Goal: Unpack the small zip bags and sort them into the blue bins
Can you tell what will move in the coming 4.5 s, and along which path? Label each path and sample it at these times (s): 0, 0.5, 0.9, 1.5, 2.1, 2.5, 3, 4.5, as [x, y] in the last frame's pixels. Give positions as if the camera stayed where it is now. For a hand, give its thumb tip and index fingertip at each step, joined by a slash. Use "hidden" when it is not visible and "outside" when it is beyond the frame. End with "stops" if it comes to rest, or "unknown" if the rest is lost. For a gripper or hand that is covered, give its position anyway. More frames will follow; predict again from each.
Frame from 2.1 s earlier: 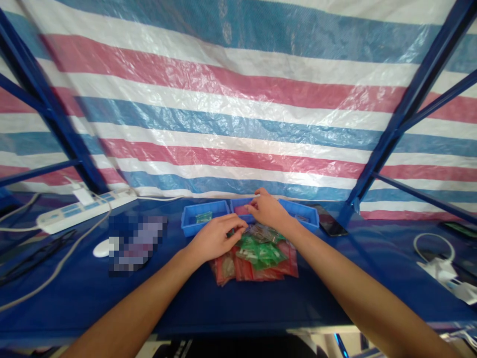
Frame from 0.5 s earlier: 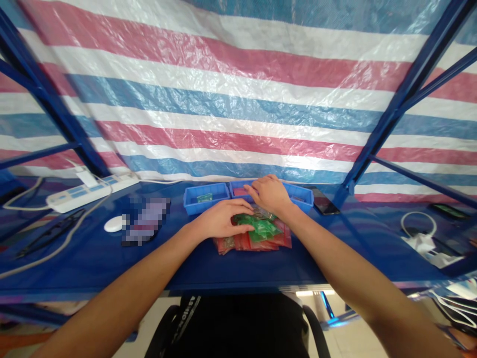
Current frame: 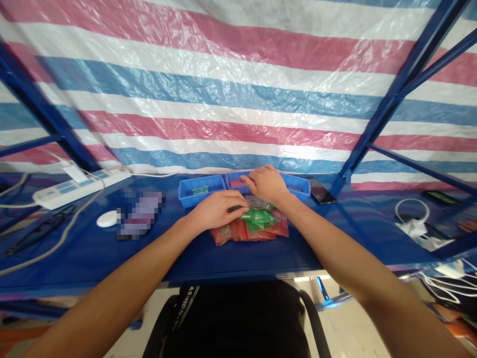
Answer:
small green zip bag: [236, 209] [237, 195] [239, 185] [236, 181] [244, 177] [240, 182] [242, 184] [240, 186]
left hand: [247, 210]/[251, 212] [236, 185]/[237, 184] [239, 189]/[237, 177] [238, 188]/[233, 174] [244, 197]/[242, 172] [237, 187]/[239, 182] [240, 189]/[241, 185] [240, 190]/[239, 177]
right hand: [243, 178]/[252, 182] [240, 179]/[238, 188] [241, 188]/[242, 187] [241, 186]/[241, 180] [246, 177]/[247, 166] [246, 175]/[241, 182] [247, 175]/[244, 184] [240, 189]/[241, 181]

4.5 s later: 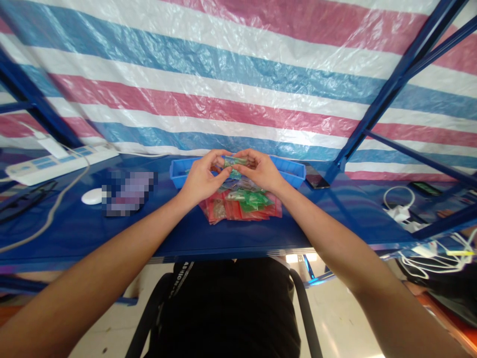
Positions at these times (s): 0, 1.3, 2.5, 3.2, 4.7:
left hand: [233, 170]/[232, 157] [240, 181]/[242, 159] [234, 172]/[238, 159] [232, 165]/[228, 149] [239, 180]/[239, 162]
right hand: [233, 168]/[234, 161] [239, 160]/[242, 152] [244, 150]/[249, 168] [235, 163]/[239, 163] [239, 161]/[243, 154]

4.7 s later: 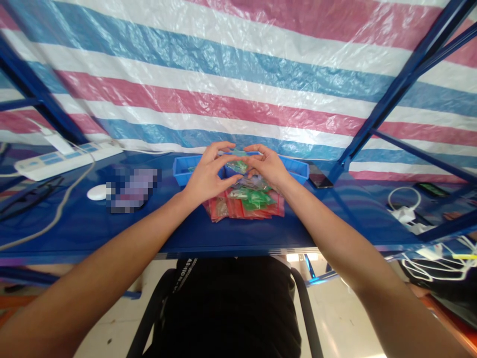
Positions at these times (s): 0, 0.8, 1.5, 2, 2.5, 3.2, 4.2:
small green zip bag: [239, 164] [234, 158] [212, 162] hidden hidden hidden hidden
left hand: [242, 177]/[242, 160] [230, 160]/[231, 154] [206, 164]/[212, 164] [216, 158]/[224, 157] [223, 162]/[231, 162] stops
right hand: [242, 159]/[246, 152] [241, 156]/[243, 154] [241, 159]/[241, 161] [222, 193]/[220, 199] [221, 194]/[219, 201] [223, 190]/[221, 201] [220, 192]/[223, 198]

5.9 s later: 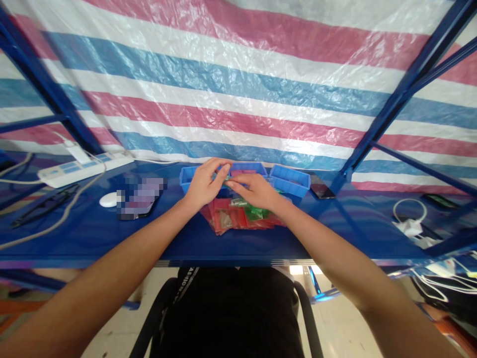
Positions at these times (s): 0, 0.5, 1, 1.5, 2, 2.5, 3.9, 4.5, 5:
small green zip bag: [228, 182] [236, 172] [244, 173] [238, 174] [237, 171] [243, 174] [215, 172] hidden hidden
left hand: [229, 169]/[235, 167] [237, 176]/[233, 161] [239, 180]/[242, 175] [240, 178]/[239, 164] [236, 174]/[235, 167] [244, 186]/[244, 167] [208, 170]/[212, 160] [221, 172]/[215, 177] [222, 167]/[221, 172]
right hand: [229, 187]/[230, 192] [241, 172]/[245, 165] [245, 165]/[246, 162] [243, 172]/[243, 165] [245, 165]/[243, 168] [246, 168]/[247, 161] [239, 179]/[242, 184] [224, 234]/[216, 205] [223, 230]/[210, 195]

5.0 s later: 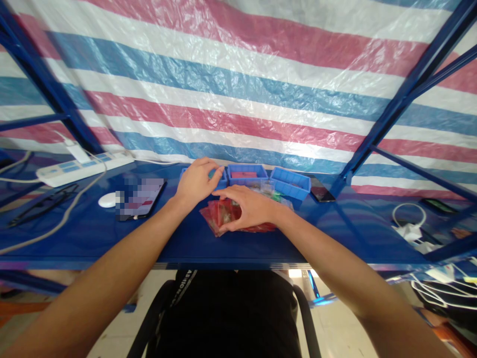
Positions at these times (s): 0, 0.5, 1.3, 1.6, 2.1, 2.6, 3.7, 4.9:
red zip bag with small parts: [225, 218] [227, 217] [236, 173] [236, 166] [240, 176] [244, 171] [233, 162] [256, 161]
left hand: [223, 169]/[222, 173] [226, 169]/[225, 174] [238, 179]/[239, 173] [234, 170]/[231, 164] [234, 172]/[232, 170] [239, 179]/[239, 170] [231, 171]/[229, 165] [235, 178]/[238, 166]
right hand: [223, 232]/[211, 196] [227, 214]/[216, 207] [245, 168]/[247, 163] [245, 166]/[254, 156] [242, 171]/[244, 169] [245, 168]/[250, 170] [247, 166]/[250, 162] [247, 177]/[253, 154]

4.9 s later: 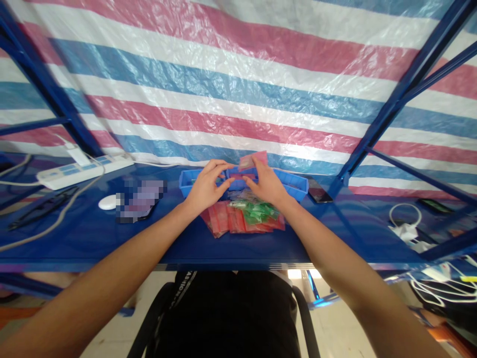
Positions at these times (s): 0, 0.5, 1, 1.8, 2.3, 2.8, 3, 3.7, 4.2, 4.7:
red zip bag with small parts: [253, 163] [251, 173] [251, 172] [240, 178] [240, 178] [240, 178] hidden hidden hidden hidden
small clear-green zip bag: [238, 204] [238, 204] [238, 204] [238, 204] [238, 204] [234, 195] [236, 192] [236, 180] [242, 179] [234, 174]
left hand: [233, 180]/[236, 168] [236, 187]/[241, 175] [237, 192]/[241, 179] [245, 199]/[249, 197] [246, 213]/[254, 199] [245, 198]/[248, 200] [240, 183]/[241, 185] [236, 181]/[235, 171] [241, 191]/[246, 180] [234, 179]/[237, 172]
right hand: [245, 178]/[251, 157] [245, 185]/[250, 174] [244, 185]/[248, 175] [245, 179]/[254, 177] [247, 180]/[254, 182] [247, 170]/[246, 177] [246, 170]/[243, 176] [238, 180]/[241, 176] [243, 173]/[241, 167] [240, 174]/[240, 178]

